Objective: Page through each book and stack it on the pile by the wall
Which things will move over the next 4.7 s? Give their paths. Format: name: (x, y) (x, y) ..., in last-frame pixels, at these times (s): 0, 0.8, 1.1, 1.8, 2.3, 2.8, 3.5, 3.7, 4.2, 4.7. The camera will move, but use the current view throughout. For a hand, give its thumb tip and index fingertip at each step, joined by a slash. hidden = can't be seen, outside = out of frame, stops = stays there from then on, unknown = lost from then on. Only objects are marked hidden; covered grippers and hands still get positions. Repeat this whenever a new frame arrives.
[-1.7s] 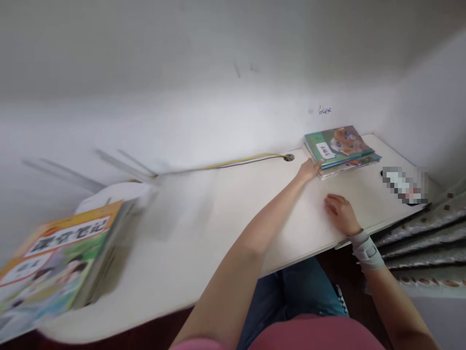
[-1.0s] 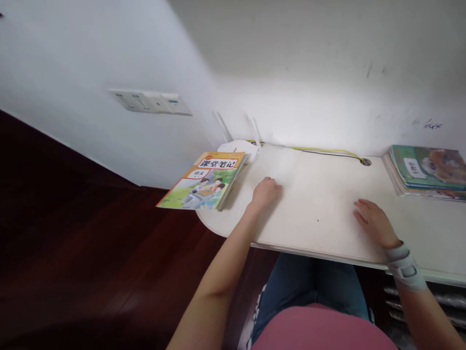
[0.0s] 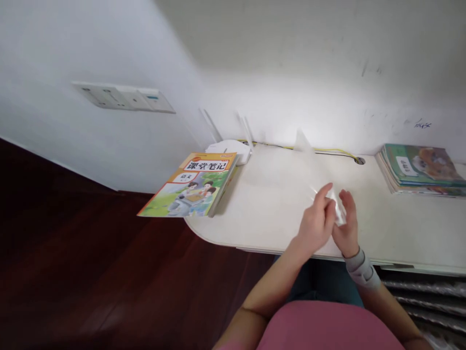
orange and yellow Chinese workbook: (191, 185) (191, 185) (191, 185) (191, 185) (303, 174) (300, 200) (300, 203) (301, 203) (313, 200) (310, 201)
clear plastic book cover: (320, 180) (332, 219) (327, 217) stops
left hand: (328, 204)/(326, 185) (278, 219)/(279, 209) (274, 211)/(272, 200) (210, 189)/(206, 179) (280, 177)/(275, 158) (288, 199)/(286, 188) (285, 206)/(278, 199) (285, 205)/(280, 197) (337, 227)/(329, 193) (333, 235)/(328, 196)
right hand: (330, 215)/(347, 192) (365, 248)/(366, 234) (373, 240)/(377, 222) (371, 223)/(372, 209) (365, 223)/(365, 212) (363, 223)/(363, 212) (364, 223)/(363, 212) (364, 223)/(363, 212) (357, 221)/(350, 217) (328, 222)/(328, 228)

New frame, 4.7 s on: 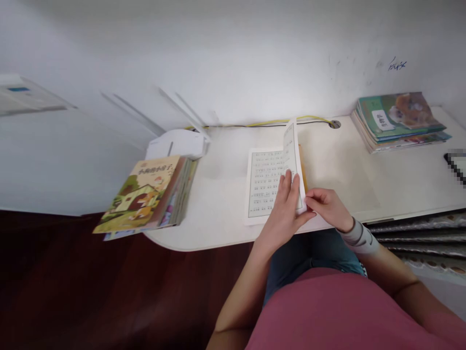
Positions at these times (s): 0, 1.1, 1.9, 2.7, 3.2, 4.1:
orange and yellow Chinese workbook: (285, 181) (290, 179) (298, 181) stops
clear plastic book cover: (320, 183) (320, 183) (353, 179) (352, 181) (356, 177) (362, 176)
left hand: (312, 212)/(298, 174) (334, 213)/(334, 187) (344, 200)/(343, 188) (341, 204)/(343, 197) (339, 185)/(333, 160) (335, 189)/(326, 163)
right hand: (304, 200)/(306, 207) (344, 187)/(344, 180) (356, 192)/(354, 175) (348, 192)/(346, 180) (348, 192)/(344, 181) (358, 191)/(356, 177)

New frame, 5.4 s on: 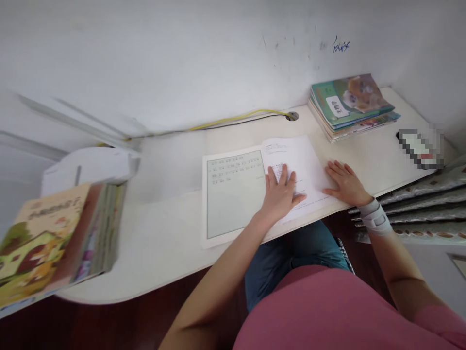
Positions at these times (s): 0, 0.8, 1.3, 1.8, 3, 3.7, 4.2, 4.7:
orange and yellow Chinese workbook: (264, 187) (269, 184) (268, 184) (271, 185) (277, 182) (280, 182) (287, 179) (275, 183)
clear plastic book cover: (320, 170) (320, 168) (322, 167) (321, 168) (329, 165) (329, 165) (328, 164) (320, 167)
left hand: (304, 196)/(293, 173) (311, 193)/(298, 171) (303, 206)/(297, 176) (311, 199)/(301, 174) (316, 199)/(306, 173) (325, 194)/(313, 169) (261, 194)/(242, 175) (240, 199)/(221, 182)
right hand: (322, 189)/(324, 169) (322, 189)/(324, 168) (329, 192)/(326, 170) (328, 192)/(326, 171) (344, 172)/(335, 165) (337, 179)/(338, 162) (340, 177)/(340, 162) (299, 215)/(303, 190)

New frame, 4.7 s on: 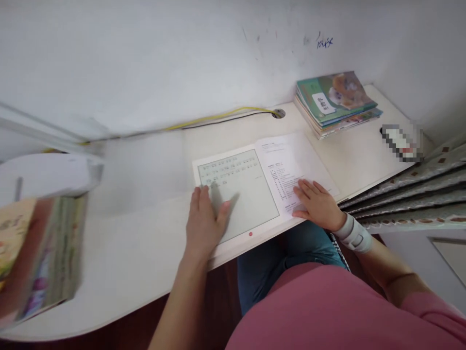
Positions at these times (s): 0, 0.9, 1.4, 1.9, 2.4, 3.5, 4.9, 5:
orange and yellow Chinese workbook: (265, 185) (270, 186) (265, 188) (271, 185) (274, 182) (292, 177) (283, 182) (283, 180)
clear plastic book cover: (309, 165) (312, 167) (309, 171) (315, 171) (280, 187) (270, 192) (256, 197) (255, 196)
left hand: (227, 203)/(206, 187) (226, 199)/(211, 188) (185, 168)/(209, 147) (254, 159)/(266, 148) (231, 194)/(223, 183) (284, 193)/(270, 173) (254, 219)/(241, 194) (253, 220)/(242, 195)
right hand: (291, 215)/(294, 190) (284, 222)/(285, 197) (286, 211)/(281, 188) (264, 214)/(267, 177) (325, 181)/(327, 164) (281, 200)/(273, 178) (248, 188)/(242, 169) (242, 178)/(235, 158)

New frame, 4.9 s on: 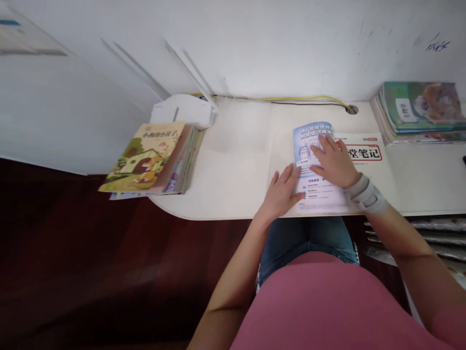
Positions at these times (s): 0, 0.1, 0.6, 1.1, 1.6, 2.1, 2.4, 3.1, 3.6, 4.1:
left hand: (302, 192)/(299, 168) (301, 193)/(299, 169) (303, 193)/(303, 174) (302, 194)/(304, 177) (297, 191)/(300, 176) (335, 199)/(319, 171) (336, 206)/(321, 177) (327, 210)/(332, 191) (321, 211)/(328, 194) (312, 210)/(320, 194)
right hand: (309, 164)/(308, 147) (305, 155)/(305, 136) (304, 152)/(310, 141) (301, 153)/(306, 144) (311, 141)/(311, 129) (320, 169)/(315, 151) (321, 169)/(314, 153) (321, 168)/(317, 149) (317, 176)/(312, 157) (313, 178)/(315, 151)

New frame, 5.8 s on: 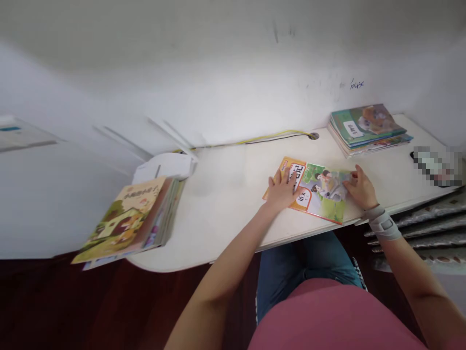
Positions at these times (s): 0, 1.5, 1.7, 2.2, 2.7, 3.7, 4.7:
orange and yellow Chinese workbook: (309, 190) (301, 185) (300, 186) (297, 185) (299, 186) (297, 188) (295, 187)
clear plastic book cover: (309, 187) (300, 182) (299, 182) (297, 185) (299, 186) (296, 186) (295, 186)
left hand: (301, 185)/(293, 169) (296, 169)/(287, 163) (297, 171)/(288, 163) (275, 173)/(269, 165) (292, 172)/(289, 162) (260, 172)/(250, 163) (263, 170)/(259, 173)
right hand: (342, 180)/(350, 168) (326, 155)/(320, 146) (317, 151)/(314, 146) (301, 167)/(302, 158) (294, 170)/(290, 164) (306, 168)/(304, 165) (318, 157)/(322, 163)

